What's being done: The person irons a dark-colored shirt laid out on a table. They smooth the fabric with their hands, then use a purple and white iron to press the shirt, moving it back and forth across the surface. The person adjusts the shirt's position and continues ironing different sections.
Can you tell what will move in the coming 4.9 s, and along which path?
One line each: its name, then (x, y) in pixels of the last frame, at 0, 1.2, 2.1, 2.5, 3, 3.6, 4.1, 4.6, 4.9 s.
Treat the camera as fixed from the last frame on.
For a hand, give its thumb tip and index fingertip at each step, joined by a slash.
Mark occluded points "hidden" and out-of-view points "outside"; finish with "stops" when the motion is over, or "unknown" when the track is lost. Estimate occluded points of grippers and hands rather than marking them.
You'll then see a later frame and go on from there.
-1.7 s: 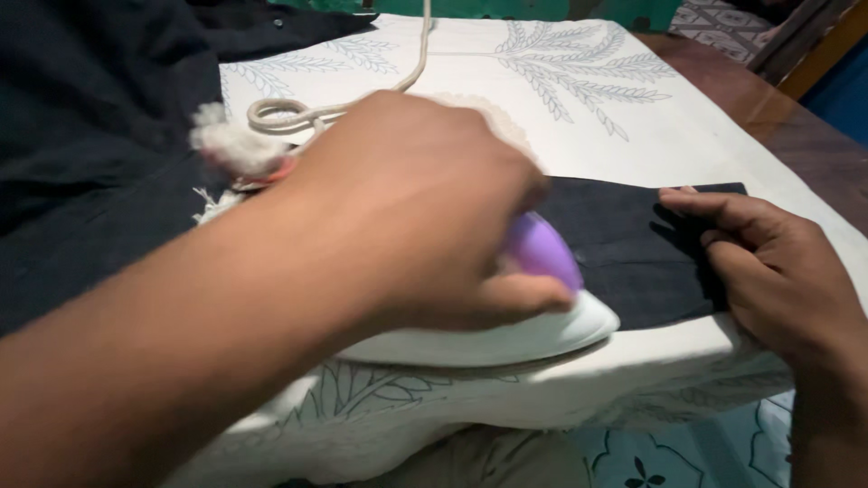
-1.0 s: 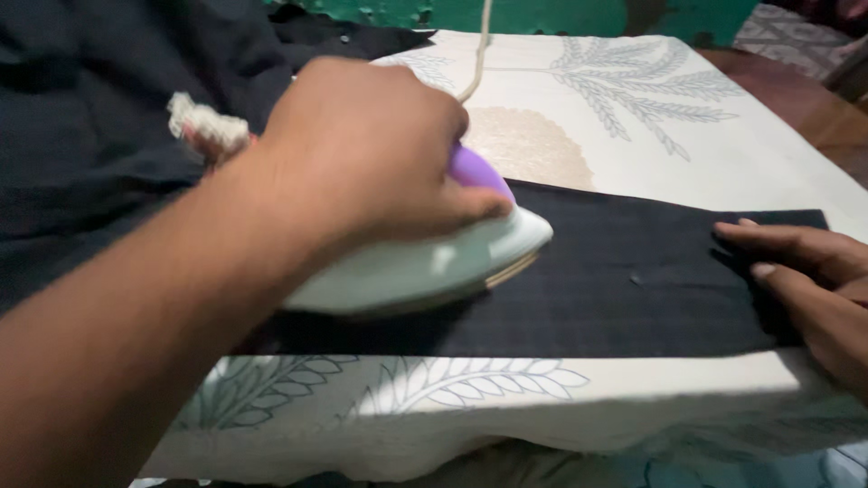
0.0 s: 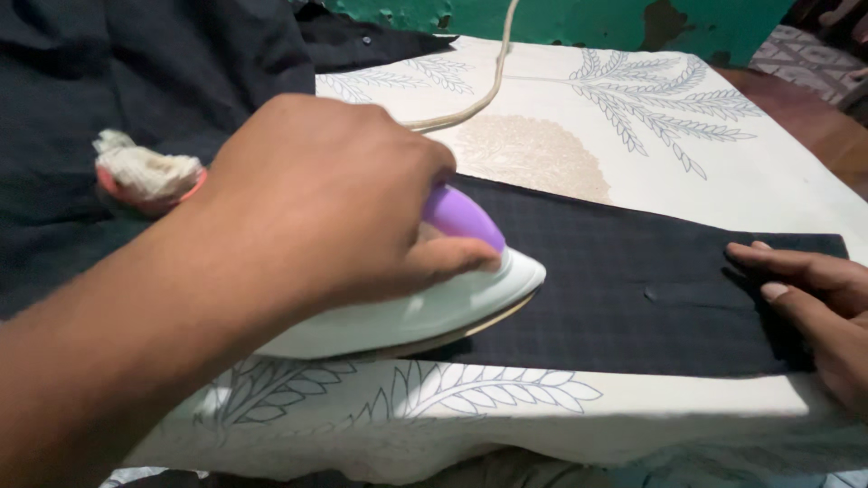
purple and white iron: (380, 301) (732, 68) (669, 108) (530, 264) (430, 238) (389, 217) (415, 211) (377, 291) (333, 240)
left hand: (478, 262)/(402, 210) (785, 179)/(781, 34) (396, 239)/(359, 176) (304, 252)/(278, 177) (265, 295)/(224, 195) (231, 328)/(178, 200) (149, 319)/(152, 190) outside/(116, 178) outside/(110, 179)
right hand: (775, 286)/(738, 260) (795, 43)/(750, 93) (692, 138)/(690, 113) (486, 256)/(543, 202) (341, 213)/(422, 171) (277, 182)/(360, 130) (306, 178)/(395, 117) (297, 277)/(389, 213) (233, 233)/(330, 178)

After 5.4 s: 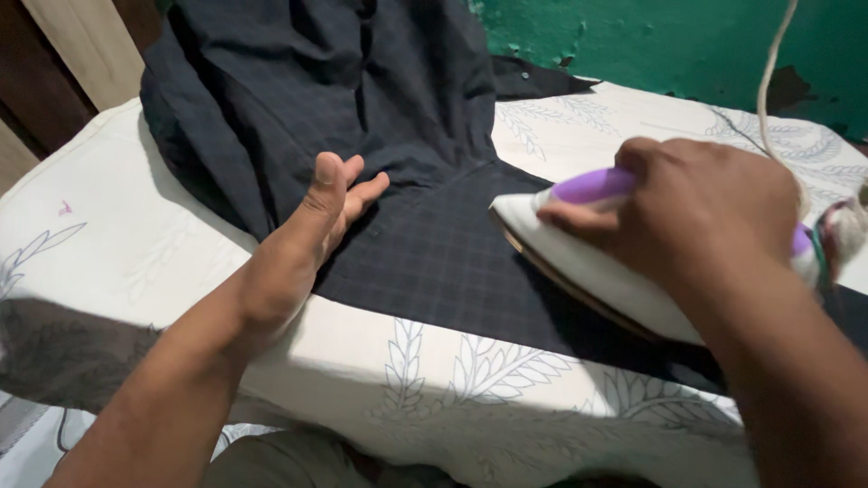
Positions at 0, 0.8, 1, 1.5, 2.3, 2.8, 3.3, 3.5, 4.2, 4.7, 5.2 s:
purple and white iron: (631, 264) (717, 307) (670, 358) (672, 278) (612, 294) (631, 239) (608, 238) (596, 241) (583, 234) (640, 275) (600, 319)
left hand: (317, 164)/(358, 166) (435, 312)/(424, 232) (434, 323)/(422, 229) (411, 279)/(396, 218) (353, 256)/(387, 213) (360, 247)/(377, 190) (349, 256)/(365, 181) (339, 261)/(349, 167) (325, 264)/(331, 162) (334, 266)/(349, 172) (336, 268)/(360, 183)
right hand: (539, 229)/(624, 197) (670, 275)/(749, 252) (622, 320)/(696, 278) (607, 239)/(690, 211) (543, 256)/(618, 224) (552, 189)/(644, 178) (520, 186)/(614, 176) (510, 193)/(599, 184) (499, 189)/(592, 180) (565, 230)/(654, 219) (531, 264)/(611, 253)

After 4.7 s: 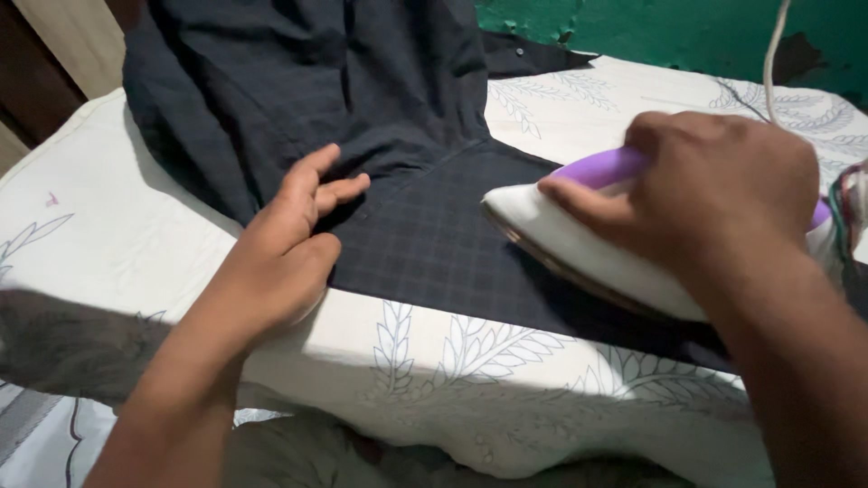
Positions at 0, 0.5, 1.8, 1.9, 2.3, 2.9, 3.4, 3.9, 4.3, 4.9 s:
purple and white iron: (631, 244) (589, 290) (614, 301) (633, 317) (681, 270) (588, 279) (543, 239) (549, 208) (514, 249) (502, 259)
left hand: (318, 246)/(331, 150) (320, 247)/(342, 161) (337, 248)/(378, 221) (336, 249)/(379, 221) (333, 247)/(353, 161) (328, 250)/(319, 141) (316, 184)/(306, 144) (254, 146)/(292, 145) (259, 150)/(308, 149) (262, 151)/(307, 149)
right hand: (552, 201)/(644, 186) (516, 236)/(600, 223) (553, 248)/(640, 237) (585, 269)/(672, 243) (626, 208)/(719, 202) (505, 239)/(598, 208) (451, 190)/(546, 179) (454, 151)/(556, 150) (420, 200)/(516, 185) (406, 207)/(500, 189)

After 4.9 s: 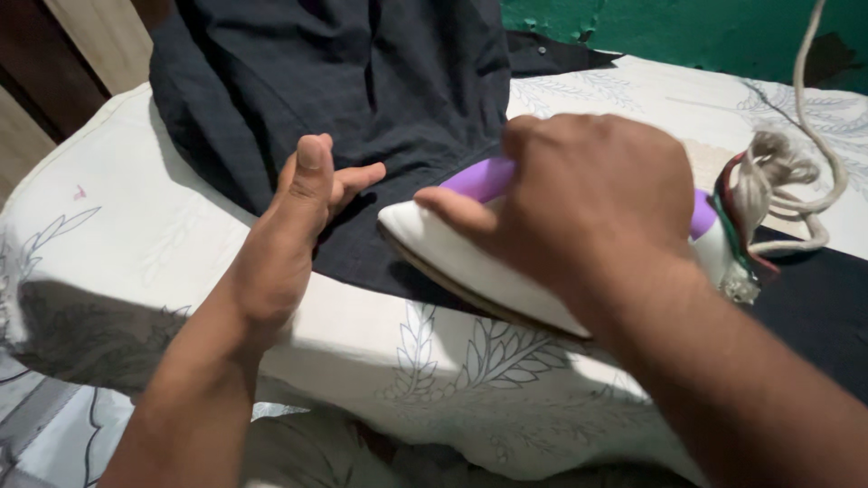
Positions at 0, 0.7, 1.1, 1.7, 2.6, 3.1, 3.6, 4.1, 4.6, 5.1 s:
purple and white iron: (529, 258) (615, 268) (676, 258) (699, 259) (673, 302) (700, 227) (672, 311) (698, 173) (741, 50) outside
left hand: (299, 144)/(335, 143) (391, 206)/(400, 186) (406, 273)/(410, 218) (417, 297)/(414, 214) (430, 299)/(412, 214) (427, 300)/(409, 210) (430, 307)/(405, 212) (428, 300)/(401, 209) (635, 229)/(604, 145) (757, 250)/(658, 233)
right hand: (434, 203)/(527, 187) (545, 228)/(635, 190) (609, 208)/(713, 203) (641, 207)/(737, 200) (612, 218)/(691, 238) (633, 143)/(712, 161) (599, 236)/(689, 237) (690, 116)/(708, 87) outside outside

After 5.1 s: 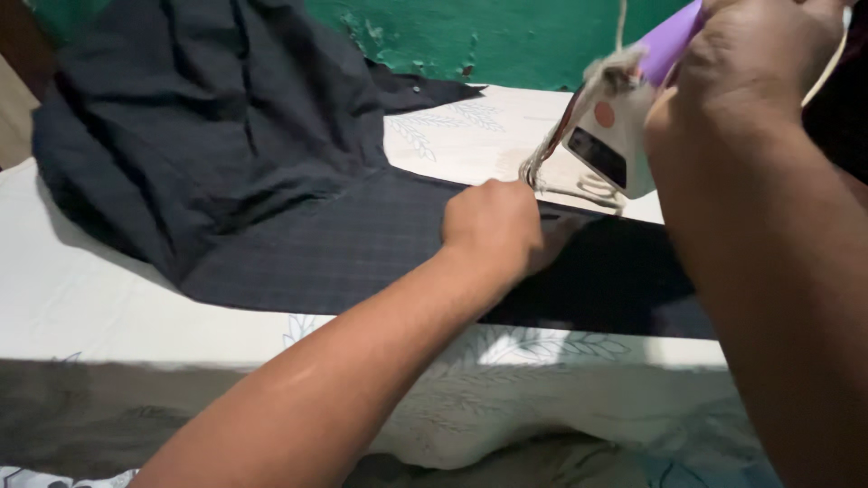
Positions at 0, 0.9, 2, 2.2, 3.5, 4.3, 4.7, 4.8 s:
purple and white iron: (644, 95) (616, 224) (639, 268) (660, 276) (585, 257) (708, 277) (671, 290) (691, 288)
dark checked shirt: (271, 169) (271, 169) (377, 186) (390, 192) (434, 175) (472, 200) (474, 192) (478, 198)
left hand: (576, 228)/(511, 227) (531, 94)/(525, 110) (708, 232)/(642, 200) (737, 241)/(668, 202) (633, 221)/(585, 187) (813, 241)/(745, 205) (773, 254)/(707, 214) (793, 250)/(722, 212)
right hand: outside (667, 161)/(707, 127) (836, 288)/outside (847, 319)/outside outside outside outside outside

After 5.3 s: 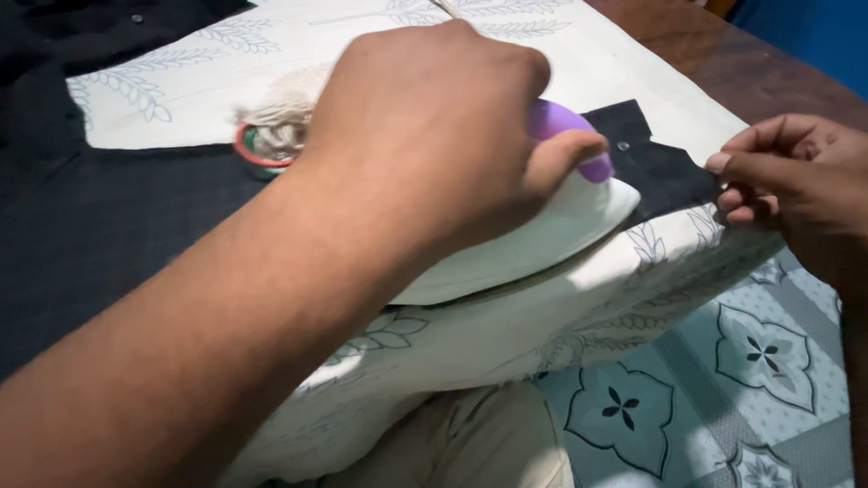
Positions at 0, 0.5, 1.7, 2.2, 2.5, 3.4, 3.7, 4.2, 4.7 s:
purple and white iron: (488, 237) (589, 199) (363, 235) (491, 162) (406, 181) (321, 212) (419, 75) outside outside
dark checked shirt: (81, 203) (27, 178) stops
left hand: (593, 144)/(510, 117) (671, 114)/(597, 95) (455, 128)/(366, 120) (587, 70)/(527, 42) (495, 97)/(425, 79) (391, 106)/(308, 97) outside/(350, 1) outside (807, 68)/(780, 25)
right hand: (721, 161)/(732, 150) (754, 151)/(758, 127) (687, 177)/(711, 155) (688, 185)/(712, 162) (696, 190)/(720, 161) (702, 140)/(715, 138) (572, 70)/(525, 136) outside outside

